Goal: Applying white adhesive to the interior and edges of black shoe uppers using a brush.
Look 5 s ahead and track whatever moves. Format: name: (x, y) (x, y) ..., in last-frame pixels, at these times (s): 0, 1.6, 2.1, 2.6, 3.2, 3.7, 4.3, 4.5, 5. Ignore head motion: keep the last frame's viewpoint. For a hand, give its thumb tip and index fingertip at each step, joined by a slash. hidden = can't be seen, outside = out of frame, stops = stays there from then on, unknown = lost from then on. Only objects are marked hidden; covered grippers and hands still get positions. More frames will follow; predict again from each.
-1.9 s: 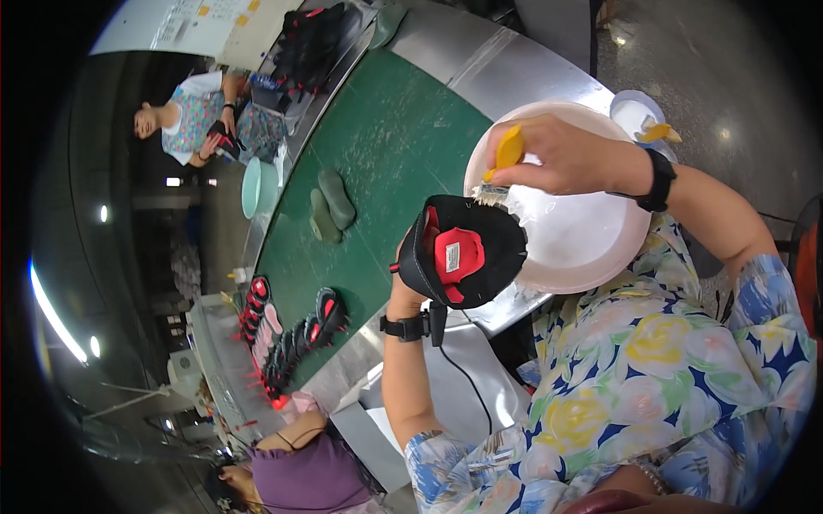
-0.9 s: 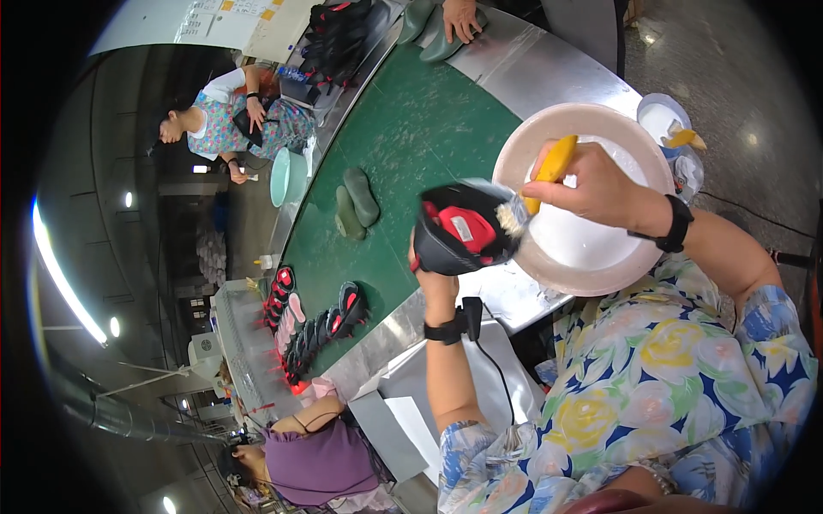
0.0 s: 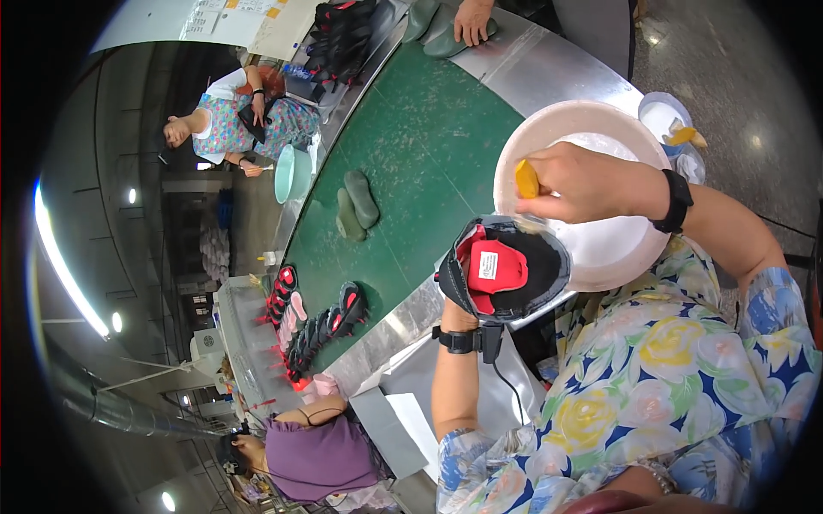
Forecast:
yellow-handled glue brush: (527, 186) (584, 179) (571, 166) (590, 162) (610, 82) (625, 55) (644, 77) (636, 85) (627, 102)
black shoe upper with red lining: (504, 267) (355, 308) (341, 322) stops
left hand: (464, 254)/(464, 230) (364, 314)/(354, 313) (421, 288)/(409, 288) (542, 428)/(551, 427) (570, 382)/(563, 371) (599, 416)/(575, 410) (544, 420)/(545, 426) (543, 419)/(544, 425) (553, 397)/(546, 394)
right hand: (526, 213)/(535, 199) (584, 168)/(587, 167) (567, 155)/(570, 154) (584, 156)/(587, 157) (604, 62)/(603, 70) (619, 34)/(617, 42) (635, 46)/(644, 62) (627, 47)/(639, 66) (618, 73)/(629, 90)

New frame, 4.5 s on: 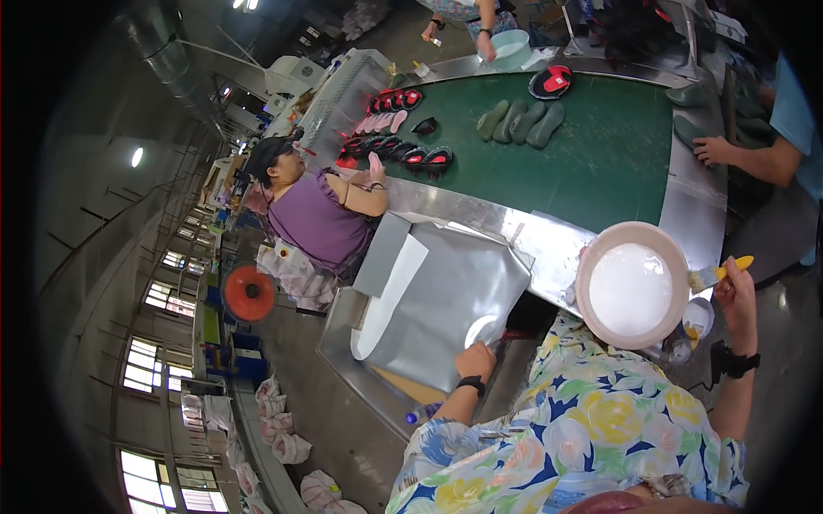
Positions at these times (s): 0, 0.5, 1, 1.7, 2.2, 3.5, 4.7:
yellow-handled glue brush: (719, 272) (709, 272) (683, 271) (675, 278) (702, 271) (670, 313) (692, 309)
left hand: (487, 346)/(482, 350) (507, 341)/(503, 336) (542, 319)/(544, 314) (537, 327)/(538, 326) (538, 302)/(537, 302) (528, 302)/(525, 298) (539, 404)/(538, 397)
right hand: (735, 259)/(729, 270) (720, 260)/(715, 270) (696, 256)/(691, 266) (688, 264)/(682, 274) (721, 256)/(710, 264) (684, 296)/(674, 308) (704, 280)/(703, 297)

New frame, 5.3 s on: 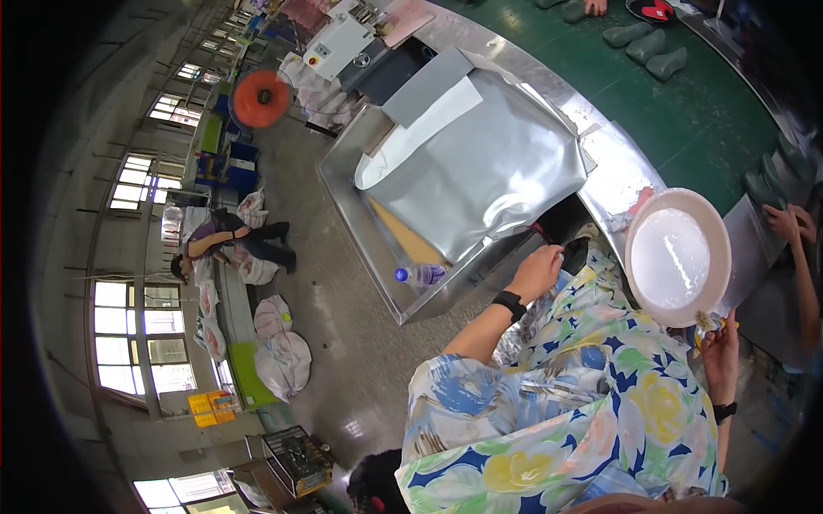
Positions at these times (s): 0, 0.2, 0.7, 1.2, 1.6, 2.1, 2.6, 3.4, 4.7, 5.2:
yellow-handled glue brush: (714, 323) (713, 325) (717, 329) (715, 319) (716, 332) (713, 324) (712, 316) (714, 330) (714, 319) (702, 269)
left hand: (558, 258)/(559, 249) (535, 229)/(533, 215) (492, 213)/(485, 206) (517, 202)/(515, 188) (477, 174)/(472, 153) (454, 209)/(442, 186) (460, 212)/(451, 192) (431, 158)/(422, 148) (601, 127)/(617, 120) (526, 34)/(538, 13)
right hand: (734, 312)/(724, 316) (733, 316)/(724, 321) (736, 322)/(724, 326) (732, 310)/(723, 311) (734, 326)/(725, 326) (734, 316)/(725, 318) (733, 307)/(724, 310) (736, 324)/(725, 331) (724, 314)/(712, 321) (698, 266)/(700, 272)

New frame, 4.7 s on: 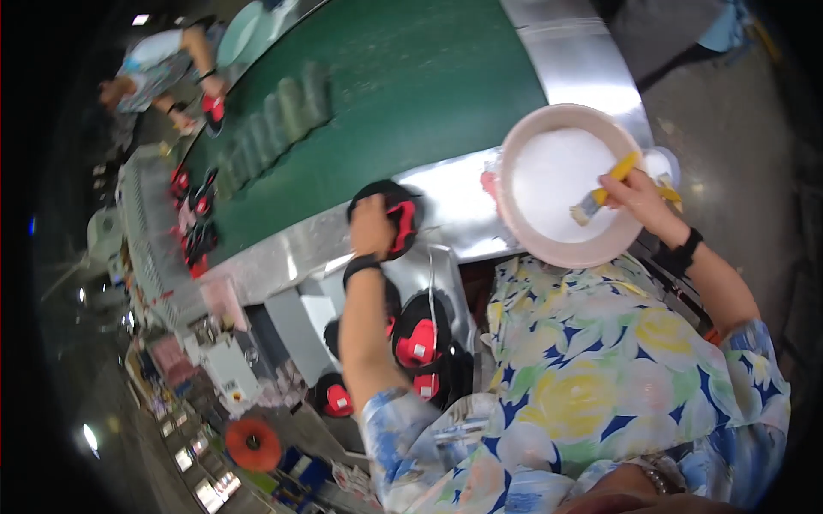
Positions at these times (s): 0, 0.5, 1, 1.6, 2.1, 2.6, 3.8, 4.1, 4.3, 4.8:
yellow-handled glue brush: (604, 189) (550, 180) (574, 171) (600, 133) (572, 160) (597, 151) (571, 138) (603, 148) (605, 147) (602, 165)
black shoe upper with red lining: hidden (271, 241) (429, 219) (469, 175) (467, 154) (480, 212) (470, 220) (381, 178) (328, 203) (241, 224)
left hand: (383, 221)/(381, 200) (280, 268)/(261, 249) (409, 207)/(399, 178) (445, 176)/(441, 150) (447, 170)/(430, 147) (470, 198)/(465, 172) (443, 211)/(447, 192) (364, 202)/(355, 186) (319, 222)/(316, 216) (320, 198)/(316, 191)
right hand: (605, 178)/(606, 188) (545, 187)/(553, 182) (574, 182)/(577, 175) (592, 142)/(604, 141) (568, 155)/(565, 166) (593, 160)/(595, 153) (571, 153)/(575, 141) (603, 140)/(603, 139) (604, 138)/(605, 136) (599, 153)/(604, 157)

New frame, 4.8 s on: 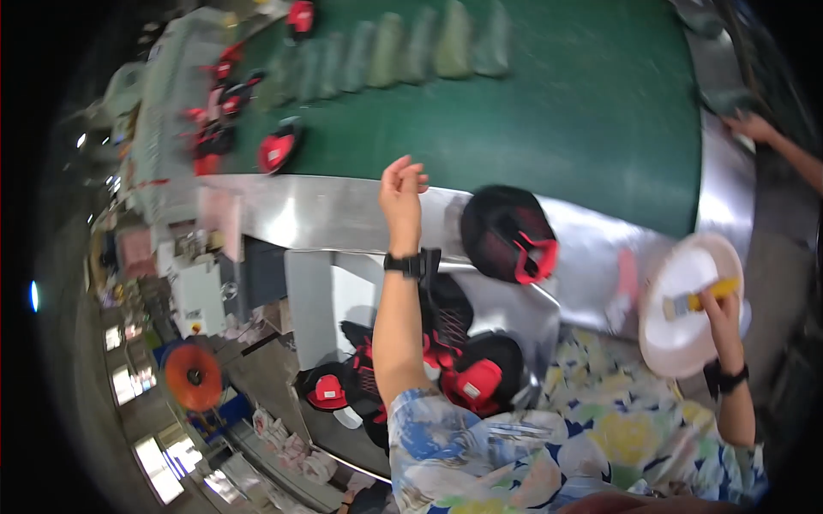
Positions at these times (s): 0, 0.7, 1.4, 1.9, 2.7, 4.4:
yellow-handled glue brush: (700, 298) (638, 308) (724, 291) (715, 312) (716, 298) (703, 297)
black shoe upper with red lining: (508, 234) (537, 222) (657, 261) (678, 267) (641, 318) (473, 206)
left hand: (416, 179)/(411, 166) (522, 187)/(528, 164) (649, 256)/(655, 222) (677, 267)/(682, 224) (640, 292)/(648, 256) (445, 213)/(454, 188)
right hand: (705, 289)/(703, 291) (642, 312)/(645, 308) (726, 290)/(721, 293) (720, 311)/(710, 312) (713, 306)/(714, 302) (713, 289)/(710, 290)

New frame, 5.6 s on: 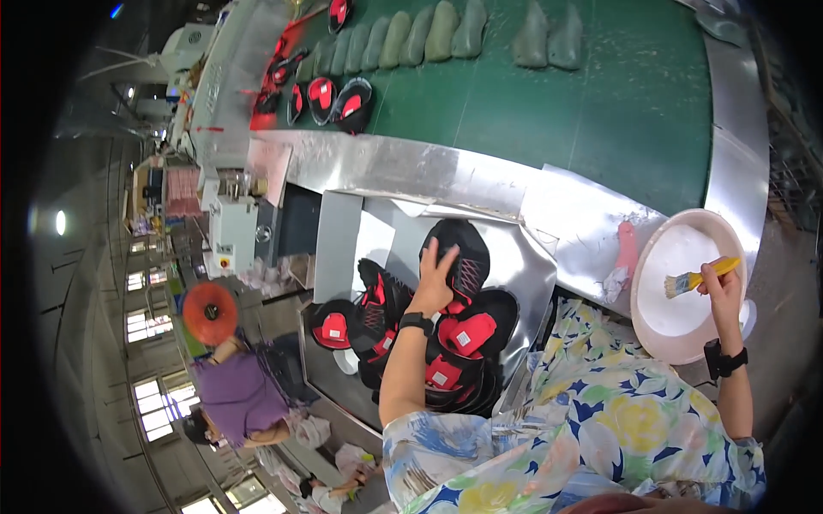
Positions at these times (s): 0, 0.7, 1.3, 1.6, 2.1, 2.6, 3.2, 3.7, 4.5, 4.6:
yellow-handled glue brush: (700, 276) (656, 276) (742, 263) (729, 265) (721, 283) (726, 296) (741, 265) (735, 257) (705, 213) (707, 210)
black shoe upper with red lining: (457, 260) (564, 233) (661, 234) (683, 228) (728, 237) (695, 344) (692, 302) (536, 136) (360, 88) (360, 88)
left hand: (449, 286)/(457, 251) (503, 203)/(512, 182) (605, 189)/(610, 167) (626, 196)/(626, 169) (675, 215)/(674, 166) (669, 274)/(675, 265) (648, 252)/(659, 238) (507, 160)/(502, 142) (402, 145)/(405, 141) (400, 151)/(401, 146)
right hand: (705, 265)/(705, 268) (654, 282)/(659, 275) (737, 264)/(738, 267) (734, 260)/(724, 268) (727, 278)/(714, 282) (719, 311)/(727, 297) (733, 276)/(739, 272) (743, 251)/(741, 253) (709, 202)/(709, 209) (710, 200)/(710, 208)

